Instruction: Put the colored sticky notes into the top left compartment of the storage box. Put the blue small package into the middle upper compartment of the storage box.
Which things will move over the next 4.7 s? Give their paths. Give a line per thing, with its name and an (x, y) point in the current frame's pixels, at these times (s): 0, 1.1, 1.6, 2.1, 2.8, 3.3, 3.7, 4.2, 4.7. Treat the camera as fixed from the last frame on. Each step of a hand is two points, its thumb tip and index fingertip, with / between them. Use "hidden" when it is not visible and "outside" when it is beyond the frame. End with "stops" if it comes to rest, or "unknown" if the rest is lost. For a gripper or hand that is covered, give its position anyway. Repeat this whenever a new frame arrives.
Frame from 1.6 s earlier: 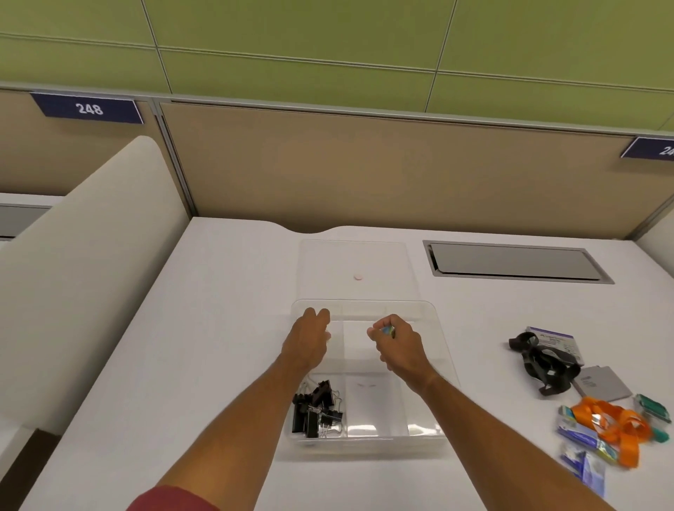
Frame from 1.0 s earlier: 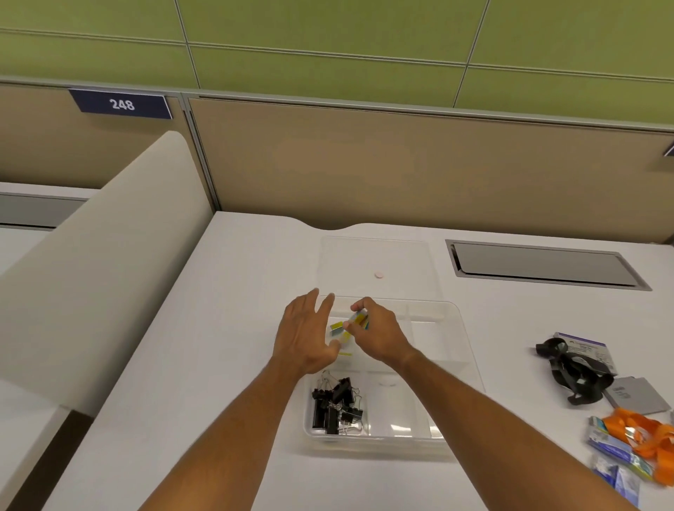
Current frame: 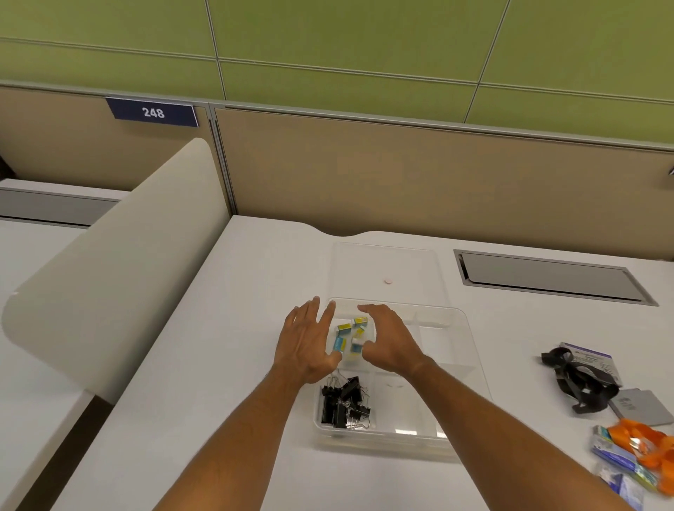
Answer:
small blue package: (621, 486) (621, 486) (621, 486) outside (638, 499) (626, 489) (602, 483) (589, 473) (564, 441)
small blue package: (614, 455) (614, 455) (611, 471) (608, 486) (618, 460) (602, 451) (587, 445) (583, 443) (567, 418)
left hand: (342, 347)/(330, 298) (504, 426)/(487, 359) (582, 486)/(565, 412) outside/(602, 494) (624, 502)/(613, 487) (652, 510)/(592, 457) (617, 495)/(574, 461) (601, 483)/(565, 455) (576, 447)/(535, 424)
right hand: (365, 346)/(361, 307) (517, 431)/(539, 378) (603, 482)/(610, 418) outside/(612, 460) (651, 486)/(642, 452) (646, 465)/(639, 439) (617, 464)/(607, 436) (604, 461)/(597, 428) (579, 427)/(584, 423)

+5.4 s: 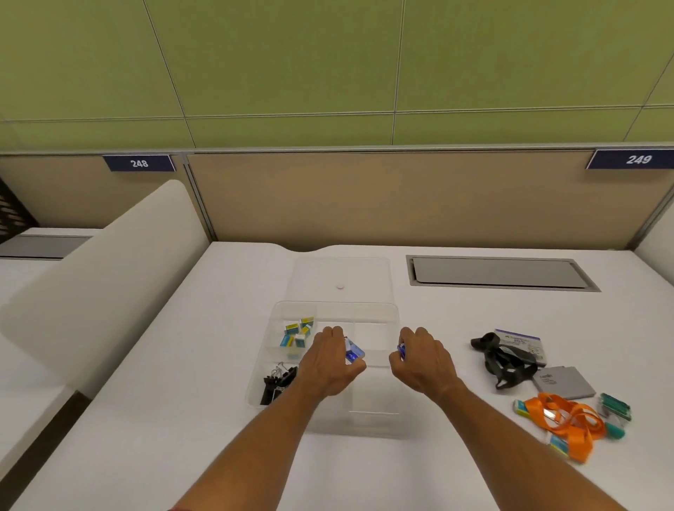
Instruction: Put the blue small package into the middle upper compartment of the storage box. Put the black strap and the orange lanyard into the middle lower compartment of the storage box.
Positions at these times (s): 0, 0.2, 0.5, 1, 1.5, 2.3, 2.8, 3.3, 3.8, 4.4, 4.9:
small blue package: (353, 350) (342, 341) (339, 330) (345, 333) (337, 341) stops
small blue package: (401, 350) (393, 348) (389, 343) (379, 337) (343, 326) stops
black strap: (507, 360) (507, 360) (507, 360) (507, 360) (507, 360) (507, 360) (507, 360) (507, 360) (507, 360) (489, 343) (480, 350)
left hand: (359, 357)/(344, 347) (347, 350)/(333, 335) (341, 338)/(331, 321) (346, 336)/(343, 322) (320, 340)/(312, 303) (320, 337)/(307, 296) (360, 350)/(348, 301) (428, 376)/(417, 321) (466, 386)/(449, 333) (456, 380)/(437, 332) (461, 385)/(442, 337)
right hand: (399, 351)/(405, 350) (389, 347)/(395, 346) (382, 341)/(388, 340) (367, 331)/(373, 327) (327, 325)/(334, 309) (326, 328)/(342, 304) (370, 349)/(394, 317) (445, 375)/(468, 341) (487, 380)/(496, 345) (486, 365)/(484, 342) (494, 366)/(487, 362)

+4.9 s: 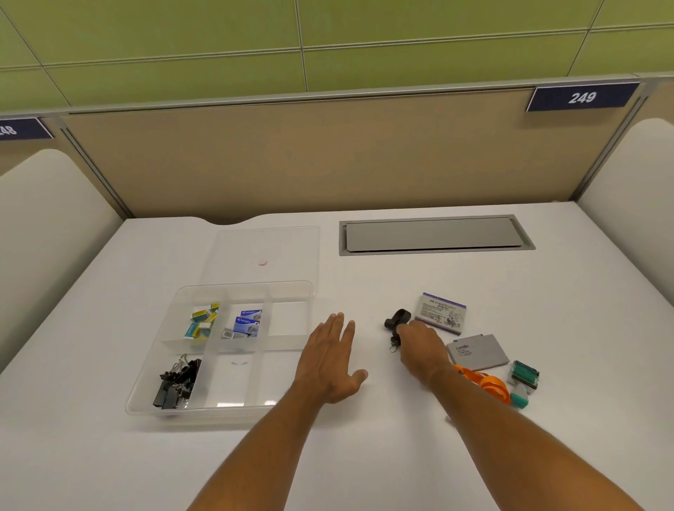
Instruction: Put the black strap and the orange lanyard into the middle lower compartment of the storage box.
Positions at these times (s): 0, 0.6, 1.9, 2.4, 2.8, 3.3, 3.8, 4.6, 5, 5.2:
black strap: (398, 325) (446, 294) (433, 262) (365, 242) (311, 237) (280, 255) (268, 286) (238, 351) (230, 365) (236, 364)
orange lanyard: (487, 385) (470, 395) (445, 350) (370, 308) (298, 297) (246, 315) (250, 358) (226, 388) stops
left hand: (367, 367)/(353, 316) (464, 415)/(457, 354) (447, 343)/(447, 333) (359, 308)/(363, 297) (276, 297)/(283, 284) (221, 319)/(227, 307) (229, 369)/(232, 353) (190, 382)/(176, 330) (189, 386)/(178, 332) (200, 383)/(190, 328)
right hand: (408, 342)/(404, 337) (460, 305)/(454, 297) (446, 275)/(445, 264) (372, 257)/(368, 252) (314, 255)/(313, 249) (277, 275)/(276, 269) (254, 306)/(257, 298) (219, 372)/(223, 369) (195, 396)/(201, 378) (211, 382)/(220, 348)

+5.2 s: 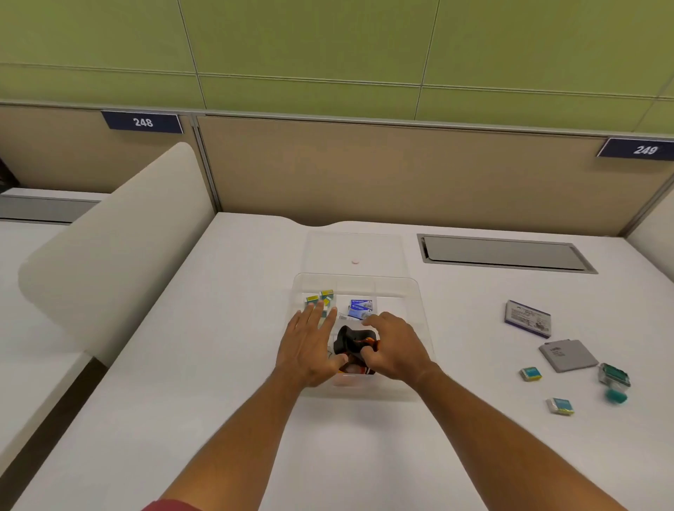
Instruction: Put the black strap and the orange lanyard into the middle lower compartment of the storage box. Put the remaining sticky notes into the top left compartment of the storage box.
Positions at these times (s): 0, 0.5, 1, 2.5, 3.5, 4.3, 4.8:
small teal sticky note pad: (531, 374) (531, 374) hidden hidden (389, 318) (320, 301) hidden
small teal sticky note pad: (560, 406) (560, 406) hidden (563, 380) (424, 313) (365, 300) (328, 292)
left hand: (347, 351)/(334, 304) (411, 358)/(400, 305) (493, 382)/(479, 327) (522, 384)/(527, 379) (393, 319)/(389, 311) (317, 302)/(319, 289) (312, 310)/(300, 275)
right hand: (368, 348)/(365, 323) (421, 356)/(443, 315) (502, 381)/(525, 343) (552, 381)/(552, 368) (421, 317)/(416, 304) (359, 307)/(358, 294) (327, 298)/(323, 286)

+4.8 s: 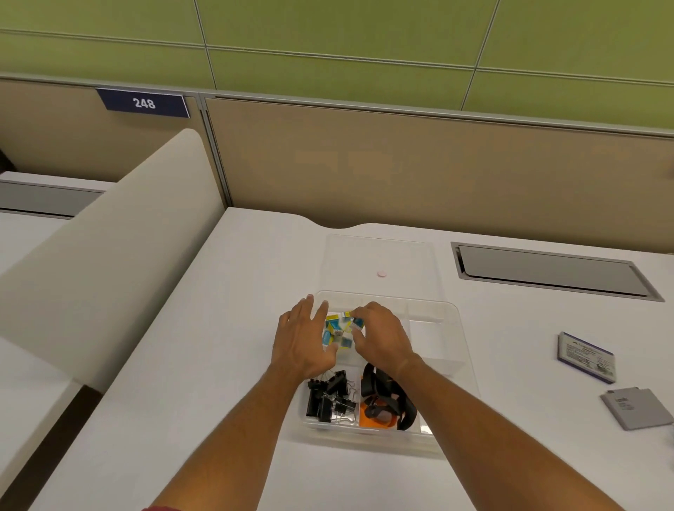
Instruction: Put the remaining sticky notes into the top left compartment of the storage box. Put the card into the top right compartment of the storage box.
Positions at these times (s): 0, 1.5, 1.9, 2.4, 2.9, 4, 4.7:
gray card: (636, 408) (636, 408) (636, 408) (621, 401) (638, 395) (660, 383) (610, 369)
white card with purple stripe: (587, 357) (587, 357) (587, 357) (587, 357) (587, 357) (594, 374) (540, 349)
left hand: (336, 340)/(323, 297) (498, 384)/(480, 324) (557, 396)/(535, 336) (580, 401)/(554, 346) (594, 389)/(568, 339) (586, 378)/(578, 358) (527, 348)/(521, 339)
right hand: (356, 328)/(350, 312) (517, 390)/(543, 351) (580, 401)/(607, 369) (617, 407)/(652, 386) (626, 402)/(651, 383) (634, 387)/(656, 363) (631, 364)/(615, 338)

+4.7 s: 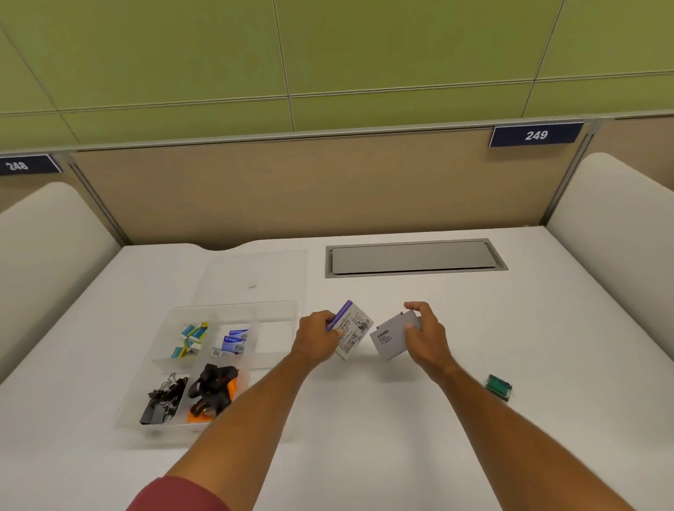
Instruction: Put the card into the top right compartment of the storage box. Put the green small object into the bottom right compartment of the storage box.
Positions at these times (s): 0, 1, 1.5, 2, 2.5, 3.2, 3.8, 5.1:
gray card: (394, 335) (265, 309) (257, 330) (256, 339) (256, 339) hidden hidden hidden
white card with purple stripe: (350, 328) (231, 312) (221, 313) (237, 314) (254, 313) (268, 336) stops
left hand: (337, 329)/(338, 322) (219, 313)/(213, 315) (207, 315)/(205, 316) (223, 315)/(220, 315) (242, 314)/(240, 313) (241, 331)/(227, 296) (263, 336)/(251, 293) (417, 389)/(400, 337)
right hand: (415, 328)/(406, 308) (290, 297)/(288, 291) (276, 311)/(274, 312) (269, 318)/(272, 306) (265, 298)/(272, 299) (272, 317)/(281, 312) (272, 334)/(297, 302) (483, 389)/(492, 391)

